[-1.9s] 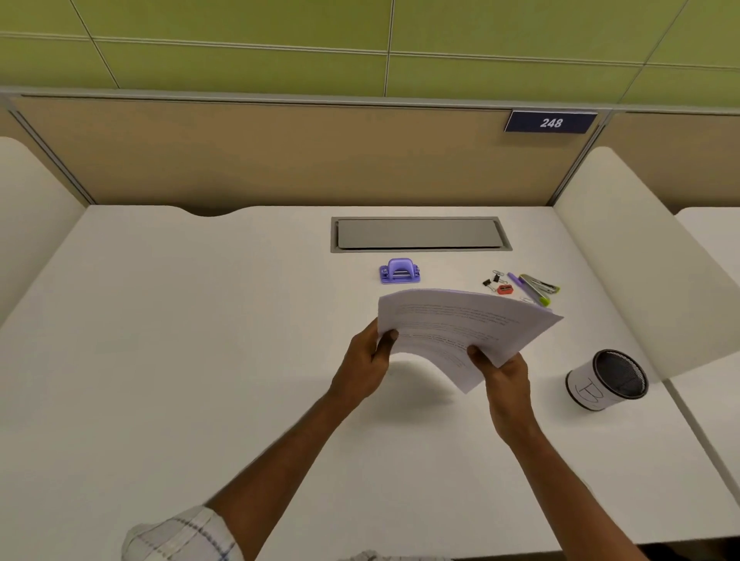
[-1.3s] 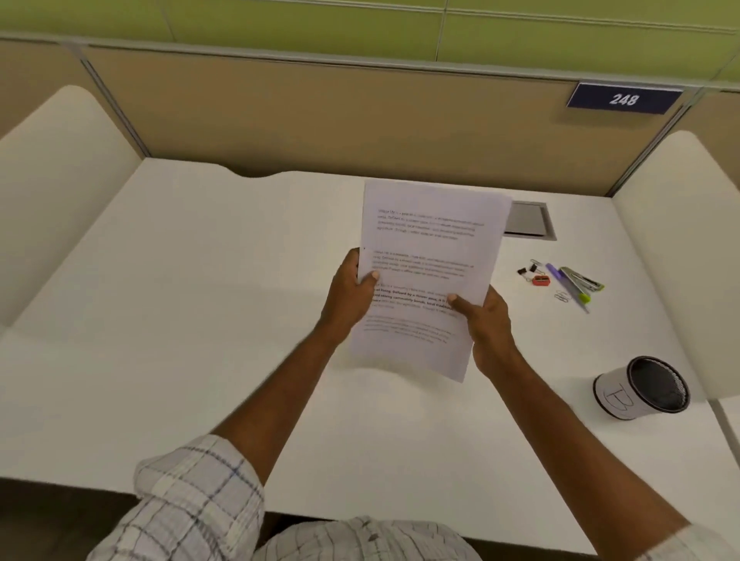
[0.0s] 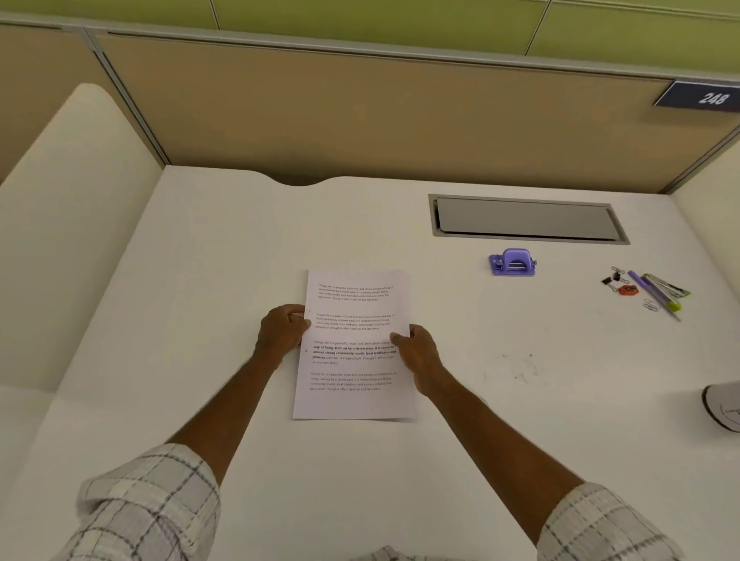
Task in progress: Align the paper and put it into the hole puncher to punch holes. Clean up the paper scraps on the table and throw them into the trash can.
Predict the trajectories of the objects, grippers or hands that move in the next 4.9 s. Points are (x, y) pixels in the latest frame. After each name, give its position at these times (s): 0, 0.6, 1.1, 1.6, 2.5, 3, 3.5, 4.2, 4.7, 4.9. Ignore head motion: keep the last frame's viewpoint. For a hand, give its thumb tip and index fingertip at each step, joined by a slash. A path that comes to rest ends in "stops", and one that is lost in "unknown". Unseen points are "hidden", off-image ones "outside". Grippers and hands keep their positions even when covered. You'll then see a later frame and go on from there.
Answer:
first pinch of tiny paper scraps: (530, 355) (530, 355) (530, 355) (530, 355) (530, 370) (514, 377) (531, 367) outside outside hidden
left hand: (306, 324)/(305, 313) (308, 315)/(293, 303) (434, 363)/(426, 333) (453, 375)/(440, 347) stops
right hand: (394, 335)/(397, 332) (402, 332)/(413, 319) (499, 383)/(505, 360) (530, 394)/(550, 362) (543, 392)/(538, 370) (530, 386)/(523, 376) (549, 369)/(539, 370) outside outside outside

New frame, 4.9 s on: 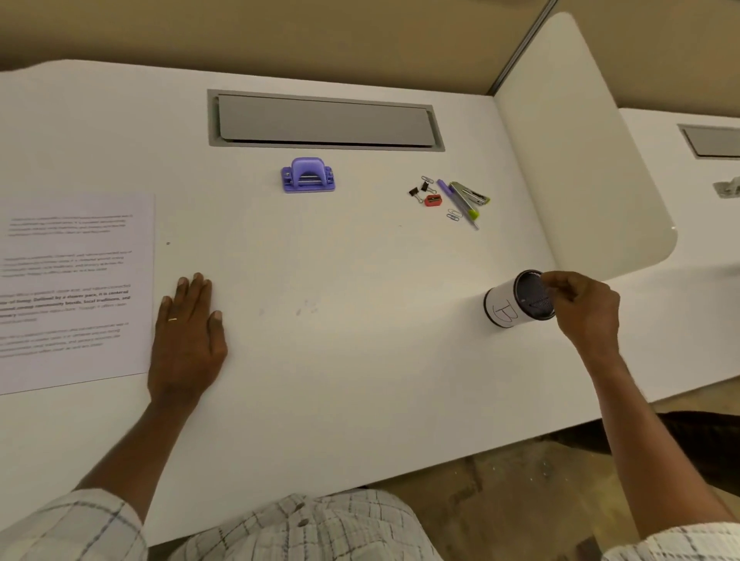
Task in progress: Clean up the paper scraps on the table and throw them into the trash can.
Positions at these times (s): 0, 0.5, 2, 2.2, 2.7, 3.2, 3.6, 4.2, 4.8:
cluster of tiny paper scraps: (306, 308) (306, 308) (306, 308) (306, 308) (306, 308) (306, 308) (306, 308) (306, 308) (312, 278)
right hand: (555, 289)/(545, 280) (439, 310)/(425, 291) (313, 323)/(314, 285) (255, 371)/(244, 330) (327, 310)/(336, 273) (284, 284)/(291, 249) (355, 296)/(363, 262) (342, 289)/(341, 269) (347, 289)/(324, 274)

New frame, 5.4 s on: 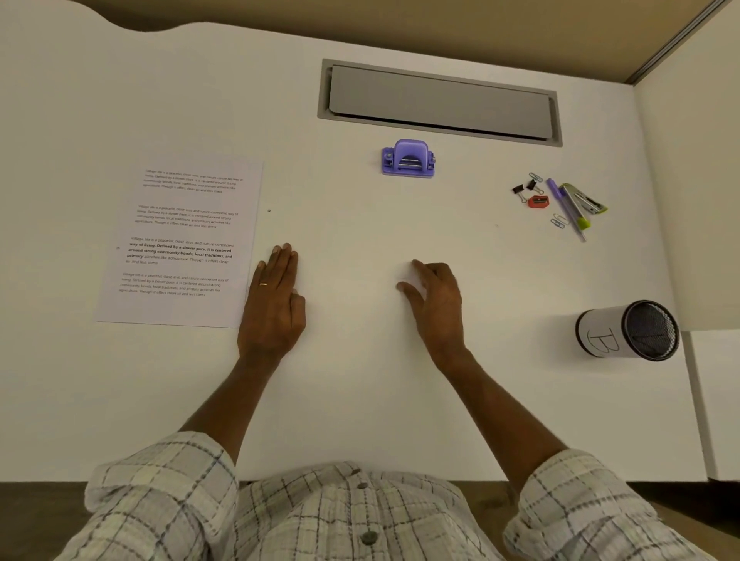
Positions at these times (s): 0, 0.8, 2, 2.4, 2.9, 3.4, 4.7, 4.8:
cluster of tiny paper scraps: (411, 266) (421, 262) (676, 330) hidden hidden hidden hidden hidden
tiny paper scrap: hidden hidden (426, 274) (426, 274) (426, 274) hidden (437, 260) (461, 261)
right hand: (406, 281)/(418, 263) (437, 276)/(424, 267) (669, 319)/(674, 324) (672, 324)/(679, 322) (503, 309)/(506, 290) (406, 309)/(424, 271) (454, 266)/(444, 267) (479, 267)/(470, 265)

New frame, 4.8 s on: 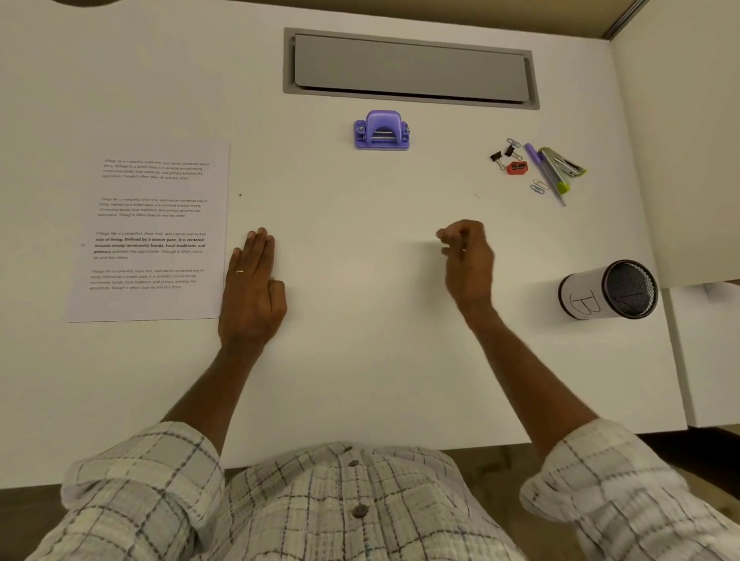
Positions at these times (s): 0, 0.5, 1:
tiny paper scrap: (441, 234) (639, 274) (631, 281)
right hand: (458, 238)/(450, 237) (645, 277)/(644, 272) (643, 285)/(639, 280)

